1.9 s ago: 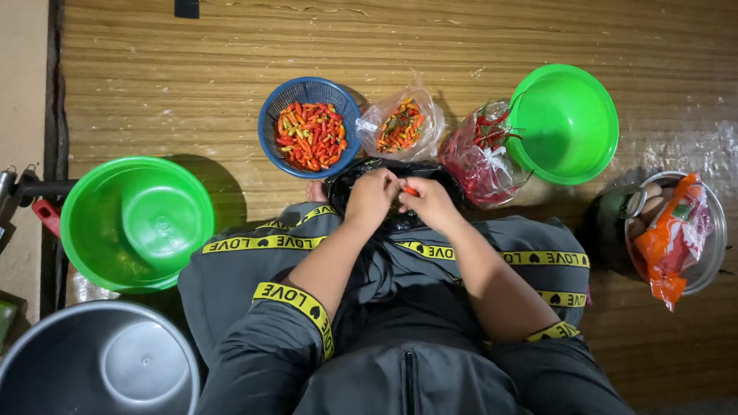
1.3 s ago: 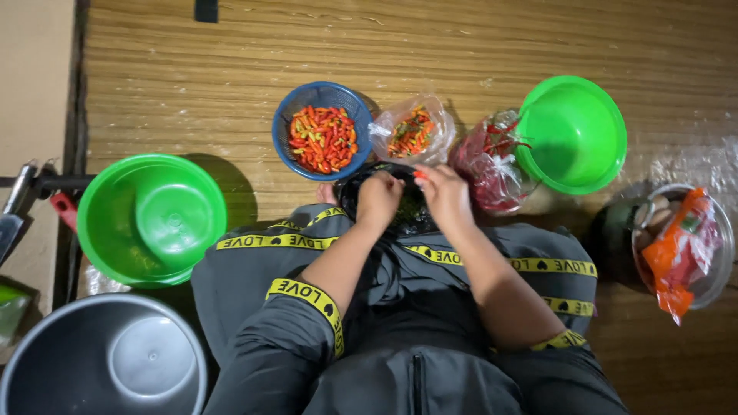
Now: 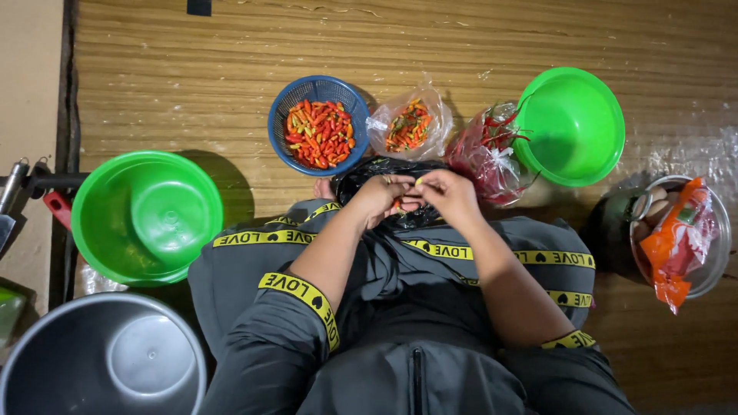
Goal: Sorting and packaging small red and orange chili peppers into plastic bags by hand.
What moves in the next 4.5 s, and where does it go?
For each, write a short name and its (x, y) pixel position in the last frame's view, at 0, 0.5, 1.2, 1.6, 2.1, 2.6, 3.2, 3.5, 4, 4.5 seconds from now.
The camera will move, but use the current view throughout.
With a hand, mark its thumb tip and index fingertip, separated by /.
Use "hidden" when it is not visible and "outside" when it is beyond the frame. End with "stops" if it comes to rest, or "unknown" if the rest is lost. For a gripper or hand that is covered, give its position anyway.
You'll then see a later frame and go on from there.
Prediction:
handful of small red and orange chilies: (399, 203) (399, 199) (405, 205) (398, 201) (412, 198) (417, 192) (410, 201) (416, 198) (429, 182) (425, 194)
left hand: (410, 186)/(415, 179) (408, 181)/(410, 186) (417, 187)/(418, 189) (409, 185)/(409, 190) (395, 180)/(401, 182) (417, 189)/(415, 196) (407, 174)/(417, 185) (407, 175)/(419, 188) (412, 175)/(414, 179) (400, 168)/(404, 173)
right hand: (419, 188)/(419, 181) (437, 175)/(441, 173) (423, 183)/(424, 177) (436, 175)/(433, 165) (401, 207)/(403, 190) (422, 183)/(425, 179) (403, 198)/(405, 189) (407, 199)/(409, 188) (422, 181)/(422, 174) (406, 198)/(409, 188)

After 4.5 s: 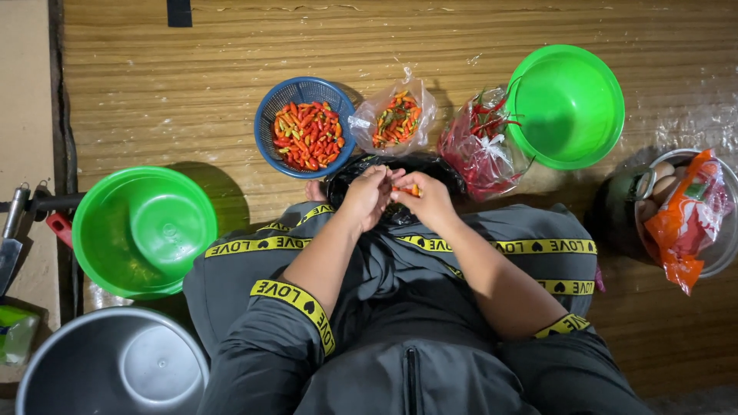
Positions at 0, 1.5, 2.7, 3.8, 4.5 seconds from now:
handful of small red and orange chilies: hidden (381, 132) (411, 165) (429, 178) (429, 180)
left hand: (385, 165)/(390, 171) (367, 147)/(360, 133) (388, 150)/(385, 143) (398, 169)/(402, 174) (406, 186)/(402, 189)
right hand: (394, 196)/(396, 185) (392, 117)/(388, 122) (408, 146)/(396, 147) (421, 179)/(416, 169) (411, 186)/(414, 174)

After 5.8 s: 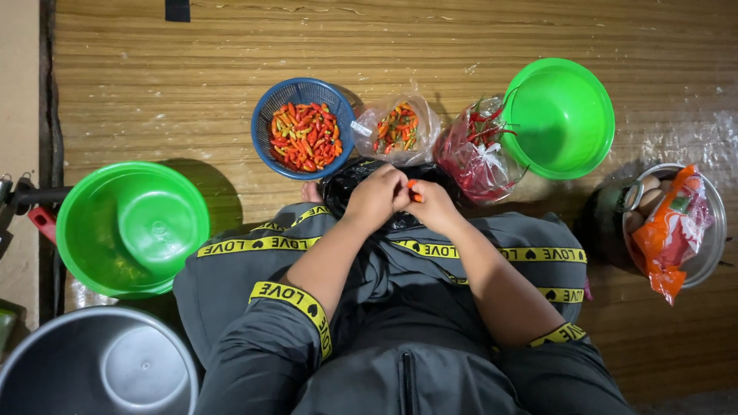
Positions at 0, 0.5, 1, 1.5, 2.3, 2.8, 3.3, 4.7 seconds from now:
handful of small red and orange chilies: (414, 190) (424, 185) (352, 142) (340, 132) (405, 191) (412, 192) (416, 193) (411, 178)
left hand: (407, 191)/(401, 188) (397, 187)/(395, 194) (388, 199)/(385, 206) (367, 173)/(371, 182) (382, 160)/(388, 163) (398, 177)/(402, 179) (379, 195)/(374, 184) (397, 179)/(392, 177)
right hand: (405, 199)/(411, 202) (405, 183)/(405, 176) (353, 140)/(340, 127) (329, 115)/(310, 111) (402, 169)/(391, 164) (403, 168)/(391, 162) (417, 170)/(409, 175) (410, 170)/(404, 172)

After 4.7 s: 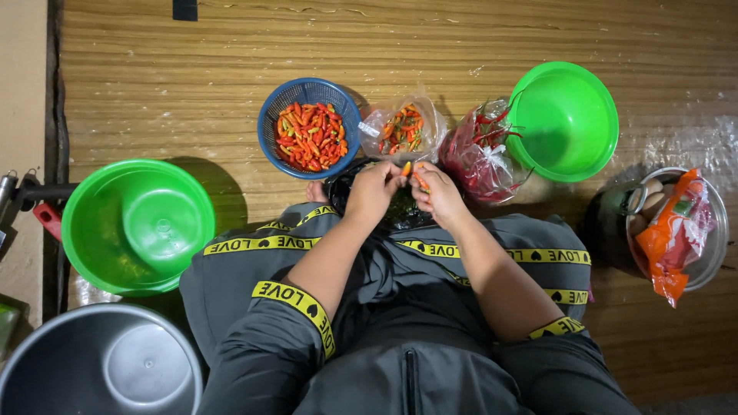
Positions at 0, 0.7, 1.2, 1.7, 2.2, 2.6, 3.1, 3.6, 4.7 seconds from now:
handful of small red and orange chilies: (419, 179) (430, 176) (420, 184) (416, 190) (420, 186) (414, 177) (429, 180) (426, 191) (353, 131)
left hand: (404, 180)/(399, 178) (399, 193)/(403, 184) (414, 184)/(407, 185) (409, 185)/(396, 189) (400, 175)/(401, 175) (406, 180)/(407, 187) (396, 198)/(391, 194) (425, 201)/(428, 193) (323, 150)/(325, 144)
right hand: (418, 171)/(412, 172) (434, 156)/(426, 160) (421, 166)/(415, 167) (417, 169)/(411, 173) (421, 167)/(415, 166) (415, 168)/(412, 167) (425, 160)/(415, 161) (453, 151)/(407, 156) (368, 106)/(344, 111)

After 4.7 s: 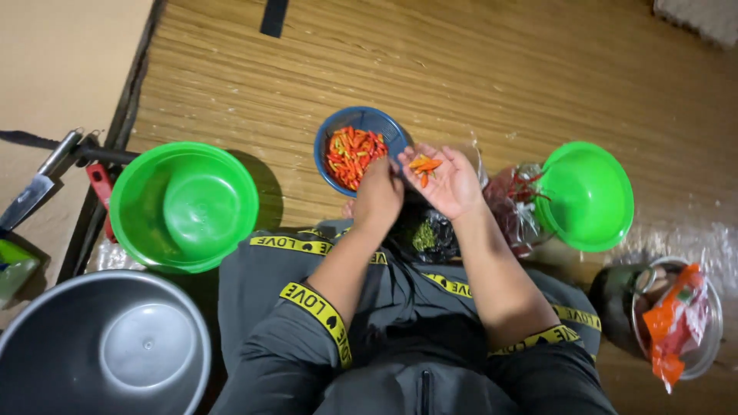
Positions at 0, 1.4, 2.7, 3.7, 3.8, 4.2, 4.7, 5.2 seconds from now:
handful of small red and orange chilies: hidden hidden hidden (464, 208) (445, 203) (424, 200) (430, 204) (432, 223)
left hand: (394, 177)/(396, 171) (363, 139)/(366, 137) (423, 178)/(415, 168) (420, 180)/(412, 193) (416, 178)/(435, 192) (415, 178)/(428, 180) (447, 196)/(445, 195) (446, 202)/(449, 203)
right hand: (444, 148)/(421, 147) (364, 149)/(368, 141) (431, 174)/(436, 174) (470, 206)/(461, 200) (448, 212)/(442, 205) (432, 210)/(431, 182) (450, 203)/(455, 191) (454, 206)/(460, 195)

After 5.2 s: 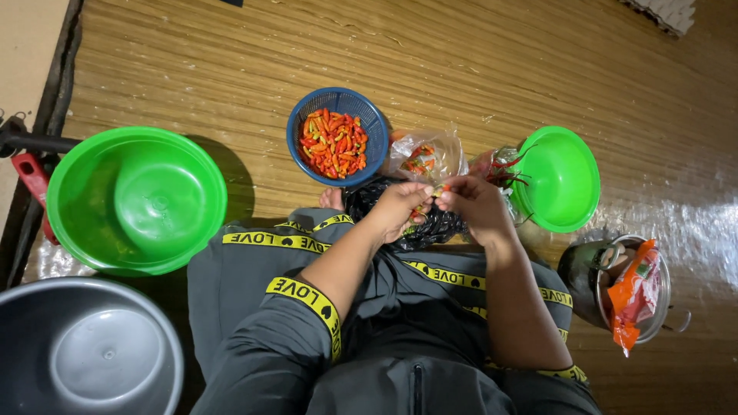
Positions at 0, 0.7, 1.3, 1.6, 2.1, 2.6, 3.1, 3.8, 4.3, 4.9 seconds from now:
handful of small red and orange chilies: (417, 212) (413, 218) (409, 222) (414, 222) (418, 226) (415, 224) (419, 229) (420, 231) (422, 231) (419, 239)
left hand: (431, 191)/(435, 191) (427, 222)/(427, 224) (418, 208)/(428, 211) (417, 203)/(426, 194) (435, 214)/(438, 218) (420, 183)/(431, 206) (440, 214)/(438, 212) (429, 188)/(439, 211) (435, 214)/(433, 225) (435, 197)/(437, 216)
right hand: (440, 195)/(445, 183) (441, 213)/(442, 219) (424, 184)/(422, 178) (426, 220)/(421, 207) (441, 204)/(442, 199) (429, 217)/(426, 207) (454, 208)/(446, 200) (441, 221)/(434, 210) (444, 222)/(446, 214) (439, 223)/(434, 212)

